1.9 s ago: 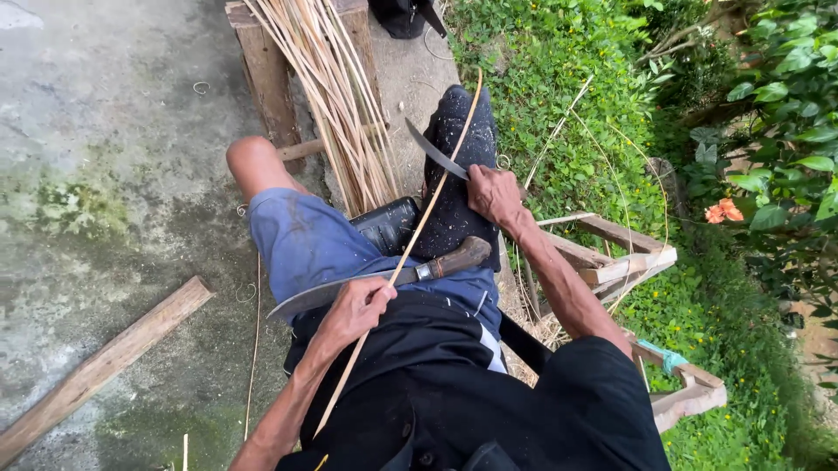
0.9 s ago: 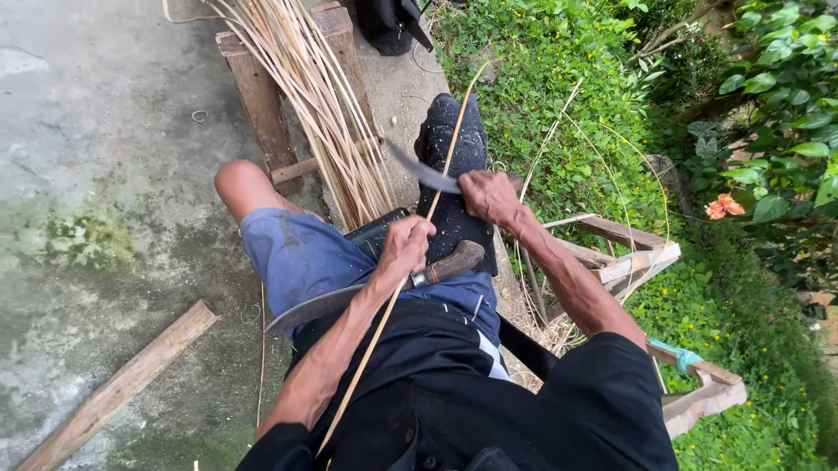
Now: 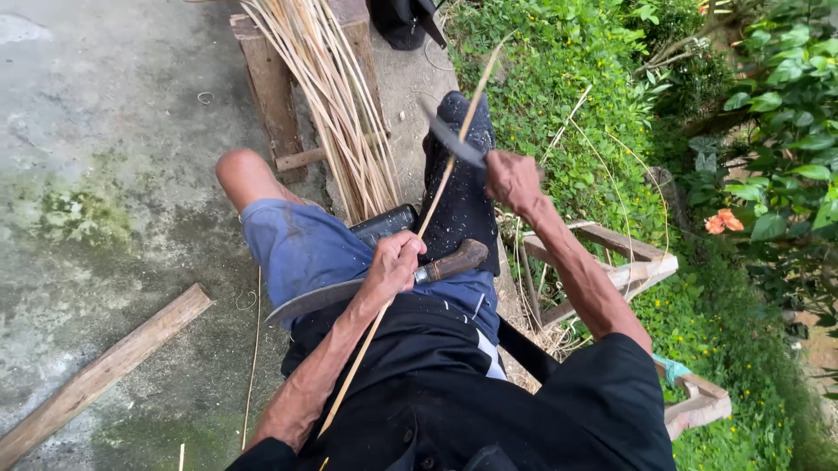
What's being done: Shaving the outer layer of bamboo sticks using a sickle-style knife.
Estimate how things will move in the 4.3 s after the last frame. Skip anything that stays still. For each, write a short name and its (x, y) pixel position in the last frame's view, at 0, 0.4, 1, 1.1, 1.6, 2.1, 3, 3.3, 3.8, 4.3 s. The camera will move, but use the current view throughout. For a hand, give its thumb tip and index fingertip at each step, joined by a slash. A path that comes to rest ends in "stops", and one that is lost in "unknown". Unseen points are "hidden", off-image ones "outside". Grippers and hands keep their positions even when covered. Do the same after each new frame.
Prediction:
thin bamboo strip: (419, 235) (419, 235) (422, 226) (423, 233) (409, 249) (381, 256) (405, 199) (425, 185) (400, 261) (405, 259)
curved sickle knife: (469, 154) (473, 148) (431, 199) (442, 176) (452, 159) (453, 157) (449, 161) (452, 159) (447, 183) (447, 169)
left hand: (417, 240)/(423, 254) (418, 238)/(420, 245) (421, 236)/(418, 241) (421, 243)/(418, 248) (393, 277)/(397, 278) (367, 275)/(371, 257) (401, 211)/(397, 192) (417, 193)/(414, 202) (425, 209)/(432, 201) (430, 195)/(440, 189)
right hand: (493, 159)/(495, 161) (491, 149)/(498, 157) (458, 188)/(458, 191) (466, 183)/(462, 184) (478, 164)/(483, 170) (473, 169)/(481, 167) (471, 175)/(477, 177) (471, 174)/(476, 175) (463, 194)/(473, 193) (471, 178)/(474, 176)

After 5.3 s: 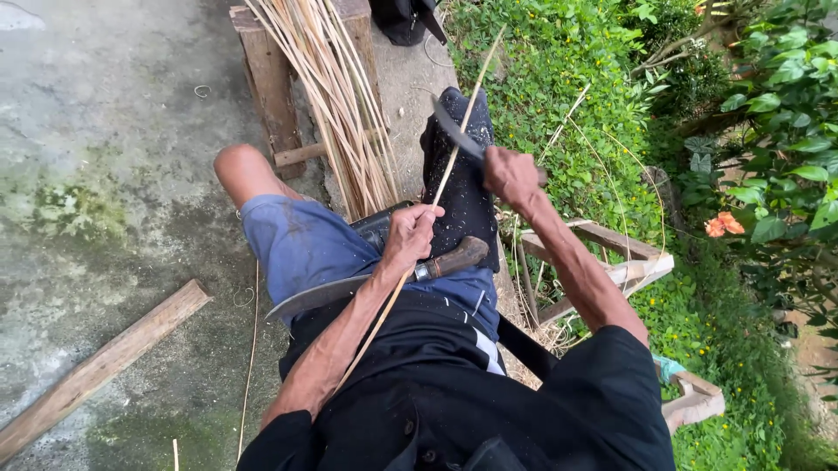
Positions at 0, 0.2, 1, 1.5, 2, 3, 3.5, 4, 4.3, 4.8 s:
thin bamboo strip: (403, 277) (406, 275) (420, 246) (443, 221) (453, 216) (452, 232) (423, 261) (411, 269) (413, 275) (408, 279)
curved sickle knife: (470, 148) (440, 188) (445, 167) (493, 118) (466, 165) (499, 119) (471, 175) (505, 137) (453, 184) (493, 114)
left hand: (433, 212)/(443, 216) (434, 211)/(445, 215) (434, 221)/(438, 214) (441, 228)/(447, 204) (451, 223)/(456, 206) (406, 300)/(406, 295) (462, 187)/(474, 192) (445, 198)/(454, 190) (445, 197)/(454, 203) (442, 209)/(454, 196)
right hand: (490, 167)/(491, 173) (476, 180)/(476, 186) (466, 174)/(469, 174) (523, 137)/(476, 143) (484, 197)/(475, 176) (515, 152)/(510, 145) (477, 200)/(501, 186) (512, 149)/(527, 143) (486, 177)/(473, 162) (511, 123)/(515, 128)

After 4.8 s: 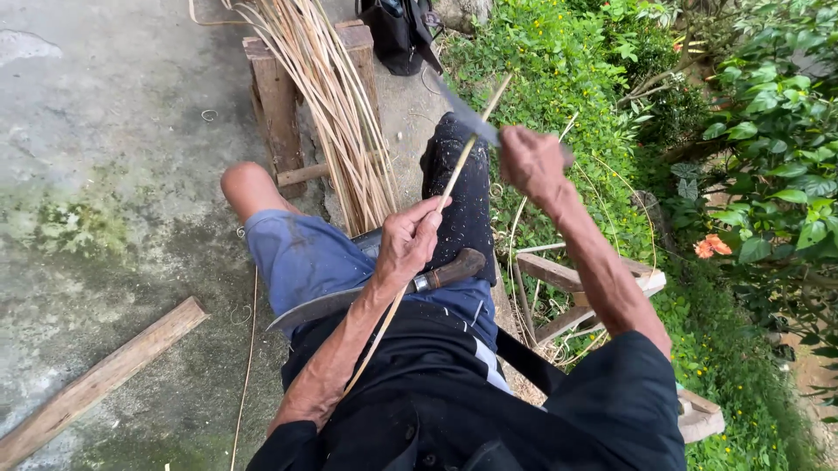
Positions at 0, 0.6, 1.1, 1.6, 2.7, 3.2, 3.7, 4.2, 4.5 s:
thin bamboo strip: (403, 288) (404, 286) (403, 290) (406, 285) (342, 262) (292, 244) (286, 231) (283, 217) (279, 218)
curved sickle knife: (484, 131) (453, 165) (489, 131) (448, 182) (476, 130) (471, 75) (420, 47) outside (356, 25)
left hand: (437, 219)/(448, 206) (437, 217)/(442, 199) (438, 220)/(446, 205) (432, 213)/(442, 202) (349, 187)/(355, 194) (282, 186)/(286, 187) (277, 184)/(278, 184) (278, 191)/(278, 190) (277, 192)/(279, 192)
right hand: (502, 139)/(505, 144) (478, 164)/(480, 168) (499, 145)/(502, 152) (476, 190)/(473, 181) (484, 139)/(477, 123) (469, 106)/(467, 90) (428, 94)/(438, 104) (367, 19)/(374, 27) (361, 53)/(373, 60)

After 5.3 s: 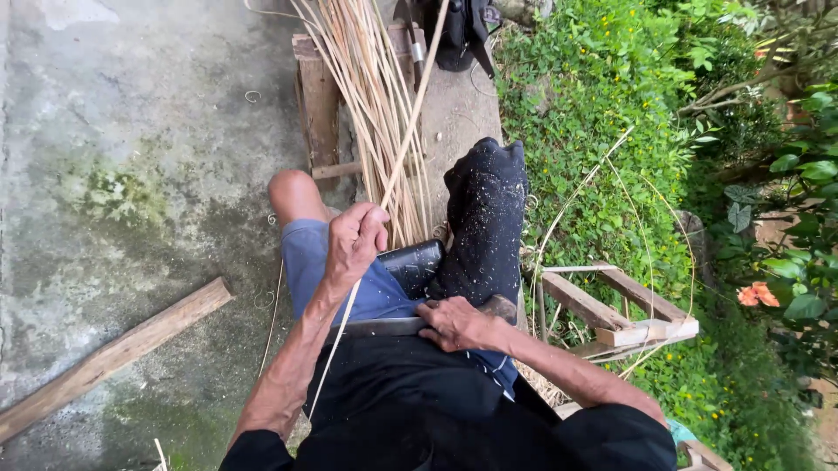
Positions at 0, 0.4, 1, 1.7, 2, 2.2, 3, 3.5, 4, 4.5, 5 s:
thin bamboo strip: (357, 283) (368, 318) (373, 321) (407, 300) (408, 294) (447, 228) (467, 210) (473, 198) (444, 271) (440, 283) (443, 292)
long knife with wooden handle: (406, 326) (443, 278) (555, 207) (480, 189) (481, 186) (481, 187) (478, 181) (475, 174) (472, 183) (470, 177) (466, 179)
left hand: (379, 210)/(386, 219) (413, 233)/(408, 236) (418, 248)/(408, 259) (458, 216)/(452, 225) (433, 240)/(436, 238) (435, 243)/(440, 243) (466, 212)/(468, 224) (471, 203)/(471, 218) (470, 212)/(474, 224) (466, 219)/(470, 233) (466, 228)/(472, 239)
right hand: (421, 334)/(424, 316) (458, 309)/(464, 301) (547, 227)/(535, 236) (495, 213)/(505, 205) (495, 213)/(507, 200) (505, 212)/(517, 208) (510, 197)/(516, 193) (503, 182)/(509, 192) (501, 185)/(506, 192) (492, 173)/(503, 188) (493, 175)/(502, 189)

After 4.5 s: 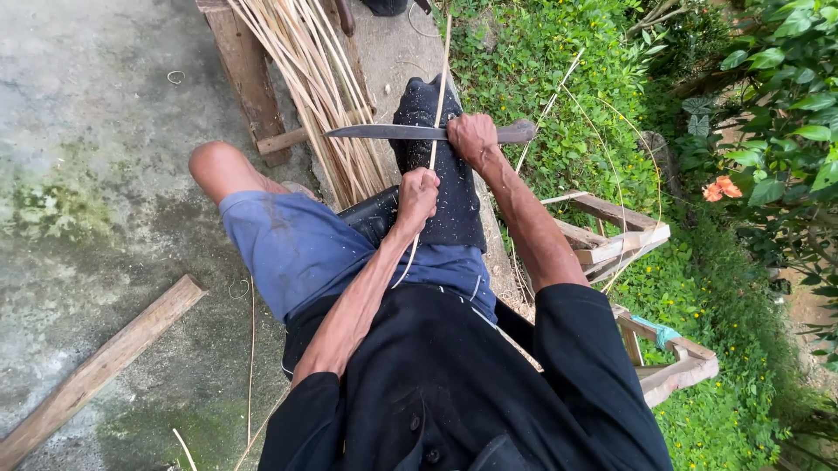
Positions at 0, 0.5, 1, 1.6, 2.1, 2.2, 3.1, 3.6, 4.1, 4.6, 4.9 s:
thin bamboo strip: (415, 243) (419, 251) (412, 284) (413, 267) (358, 302) (364, 297) (432, 148) (450, 128) (451, 123) (446, 147) (439, 173)
long knife with wooden handle: (432, 133) (428, 136) (431, 123) (443, 123) (544, 107) (543, 105) (450, 116) (448, 112) (445, 119) (441, 123) (439, 125)
left hand: (430, 173)/(437, 186) (432, 182)/(439, 192) (426, 211)/(434, 223) (410, 279)/(410, 298) (390, 210)/(391, 213) (403, 200)/(404, 205) (431, 157)/(427, 157) (446, 131)/(443, 148) (447, 124)/(446, 142) (442, 151)/(441, 168) (435, 178)/(436, 196)
right hand: (452, 124)/(466, 138) (453, 126)/(464, 139) (456, 122)/(463, 133) (469, 129)/(474, 142) (524, 119)/(526, 124) (524, 117)/(521, 125) (476, 112)/(486, 124) (474, 113)/(481, 122) (472, 115)/(481, 128) (466, 119)/(475, 132) (464, 114)/(474, 132)

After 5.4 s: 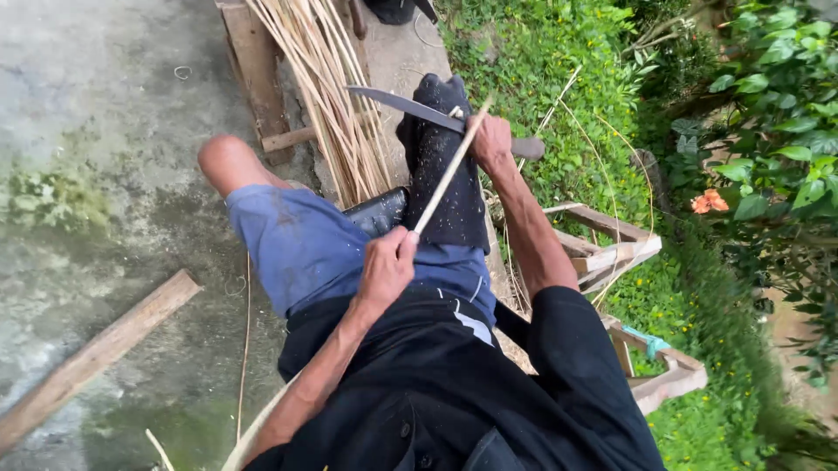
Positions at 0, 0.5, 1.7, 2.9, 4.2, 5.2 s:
thin bamboo strip: (416, 233) (441, 143) (414, 221) (437, 191) (436, 164) (429, 215)
long knife with wooden handle: (445, 120) (468, 119) (441, 132) (437, 139) (451, 129) (439, 137)
left hand: (425, 244)/(417, 257) (437, 147)/(438, 153) (446, 146)/(437, 161) (436, 191)/(433, 209) (435, 166)/(430, 178) (450, 147)/(446, 162)

